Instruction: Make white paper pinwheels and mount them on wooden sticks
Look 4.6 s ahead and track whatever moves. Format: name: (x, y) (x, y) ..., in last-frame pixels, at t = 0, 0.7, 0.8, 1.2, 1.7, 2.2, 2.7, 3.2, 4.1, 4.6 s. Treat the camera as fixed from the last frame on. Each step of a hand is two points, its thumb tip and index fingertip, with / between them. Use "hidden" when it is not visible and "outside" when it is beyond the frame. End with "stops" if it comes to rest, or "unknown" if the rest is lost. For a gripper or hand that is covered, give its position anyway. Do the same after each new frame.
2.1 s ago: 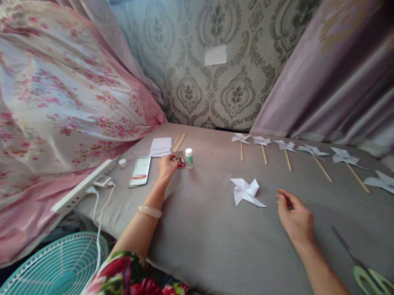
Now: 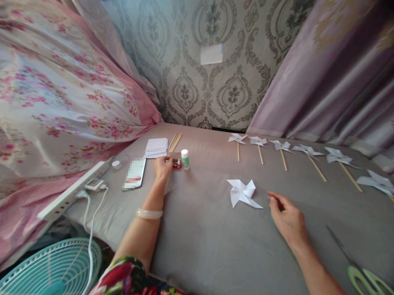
white paper pinwheel: (243, 193) (243, 193) (243, 193) (243, 193) (243, 193) (243, 193) (242, 190) (245, 181) (242, 173) (240, 173)
small metal thumbtack: hidden (230, 173) (246, 191) (246, 202) (246, 203) (250, 204) hidden hidden (243, 177) (241, 177)
left hand: (171, 158)/(171, 159) (231, 175)/(229, 177) (247, 192)/(242, 194) (251, 208)/(245, 208) (253, 204)/(243, 208) (251, 202)/(244, 206) (238, 187)/(232, 189) (244, 180)/(236, 181) (239, 173)/(233, 172) (239, 173)/(234, 171)
right hand: (273, 200)/(268, 194) (264, 196)/(258, 195) (262, 198)/(256, 195) (251, 205)/(246, 204) (247, 206)/(246, 204) (249, 206)/(250, 207) (259, 198)/(257, 196) (264, 196)/(263, 196) (245, 178)/(244, 179) (244, 177)/(242, 178)

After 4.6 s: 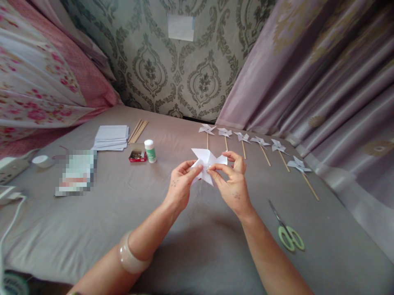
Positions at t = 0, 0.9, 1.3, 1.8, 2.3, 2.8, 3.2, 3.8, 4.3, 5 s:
white paper pinwheel: (207, 166) (207, 166) (208, 166) (209, 167) (210, 168) (211, 168) (212, 170) (210, 172) (207, 176) (205, 184)
left hand: (205, 166)/(201, 164) (206, 168)/(203, 163) (208, 169)/(206, 164) (210, 171)/(208, 167) (212, 174)/(211, 169) (212, 174)/(211, 170) (213, 176)/(211, 171) (212, 176)/(210, 172) (210, 178)/(208, 176) (210, 182)/(207, 184)
right hand: (210, 170)/(209, 170) (210, 170)/(210, 171) (210, 170)/(210, 172) (211, 170)/(211, 173) (211, 171)/(211, 172) (212, 171)/(217, 159) (212, 173)/(210, 168) (209, 175)/(208, 174) (207, 177)/(206, 178) (205, 183)/(204, 182)

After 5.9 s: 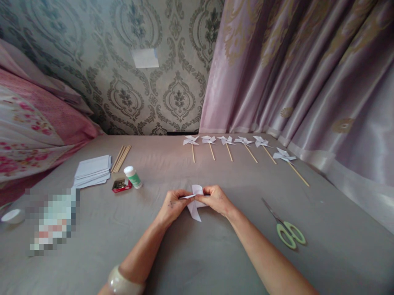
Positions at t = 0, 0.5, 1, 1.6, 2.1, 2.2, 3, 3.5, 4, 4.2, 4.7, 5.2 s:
white paper pinwheel: (195, 200) (195, 199) (195, 199) (196, 192) (196, 186) (196, 186) (201, 198) (204, 194) (205, 190) (211, 183) (208, 185) (206, 185)
left hand: (197, 197)/(197, 198) (197, 198)/(196, 198) (197, 197)/(196, 199) (193, 191)/(192, 189) (189, 189)/(187, 186) (190, 190)/(188, 187) (194, 202)/(196, 196) (199, 200)/(198, 197) (199, 198)/(199, 194) (197, 196)/(197, 191) (120, 158)/(122, 158) (125, 165)/(123, 162)
right hand: (194, 197)/(195, 198) (193, 198)/(197, 201) (195, 197)/(195, 199) (202, 183)/(199, 186) (197, 189)/(200, 184) (197, 189)/(201, 186) (201, 198)/(200, 198) (204, 200)/(204, 196) (203, 197)/(205, 190) (211, 186)/(212, 183) (207, 188)/(210, 185) (205, 188)/(207, 186)

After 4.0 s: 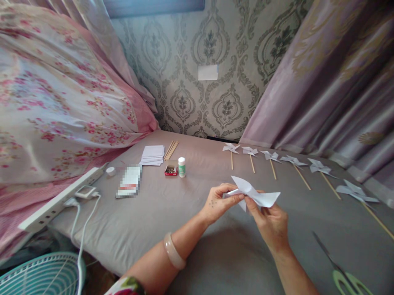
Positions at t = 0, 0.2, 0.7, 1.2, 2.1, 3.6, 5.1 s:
white paper pinwheel: (250, 193) (257, 190) (248, 192) (246, 192) (246, 191) (289, 163) (278, 165)
left hand: (245, 198)/(243, 195) (243, 196)/(240, 193) (175, 148)/(175, 149) (173, 155)/(172, 152) unknown
right hand: (247, 200)/(248, 194) (257, 192)/(256, 191) (247, 195)/(250, 193) (245, 194)/(247, 193) (245, 193)/(246, 193) (283, 159)/(282, 160) (279, 161)/(274, 165)

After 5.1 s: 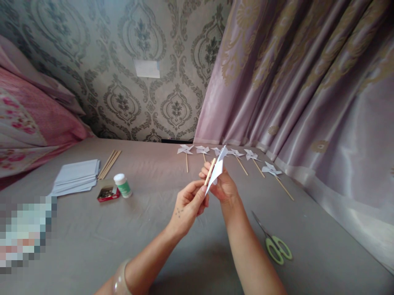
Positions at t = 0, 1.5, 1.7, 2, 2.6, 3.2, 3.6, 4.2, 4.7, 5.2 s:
white paper pinwheel: (217, 170) (217, 167) (213, 161) (198, 164) (194, 162) (195, 166) (192, 163) (188, 161) (192, 162) (198, 165)
thin wooden stick: (206, 184) (202, 184) (199, 182) (193, 185) (188, 191) (189, 194) (186, 193) (186, 189) (188, 191) (191, 193)
small metal thumbtack: hidden hidden hidden (200, 164) (195, 162) (196, 166) (193, 163) (189, 161) (193, 162) (198, 165)
left hand: (208, 187)/(212, 186) (206, 187)/(208, 188) (202, 183)/(205, 185) (196, 183)/(196, 185) (192, 182)/(192, 186) (194, 185)/(195, 190) (191, 184)/(193, 184) (190, 186)/(190, 183) (193, 186)/(194, 184) (195, 189)/(196, 186)
right hand: (216, 166)/(214, 169) (214, 167)/(215, 170) (209, 163)/(209, 163) (208, 159)/(201, 161) (219, 174)/(206, 160) (220, 173)/(208, 158) (211, 177)/(202, 165) (202, 181)/(197, 178) (202, 182)/(195, 184) (215, 183)/(207, 181)

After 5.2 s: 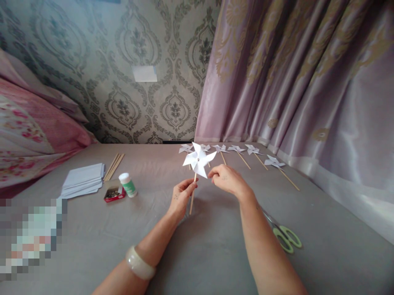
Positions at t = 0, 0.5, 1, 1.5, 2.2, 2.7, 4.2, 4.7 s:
white paper pinwheel: (199, 160) (198, 161) (184, 159) (185, 162) (235, 158) (264, 161) (255, 161) (254, 160)
thin wooden stick: (194, 188) (194, 188) (193, 185) (196, 183) (247, 179) (275, 179) (264, 175) (264, 175)
small metal thumbtack: (199, 160) (198, 160) (184, 158) (186, 162) hidden hidden hidden hidden
left hand: (198, 183)/(199, 180) (197, 182)/(198, 180) (195, 180)/(193, 178) (199, 184)/(197, 181) (204, 190)/(202, 190) (204, 190)/(203, 189) (205, 192)/(203, 190) (206, 193)/(203, 191)
right hand: (217, 176)/(209, 176) (217, 180)/(207, 178) (196, 186)/(199, 192) (201, 198)/(201, 197) (254, 192)/(252, 192) (280, 189)/(278, 187) (269, 183)/(269, 181) (270, 183)/(269, 181)

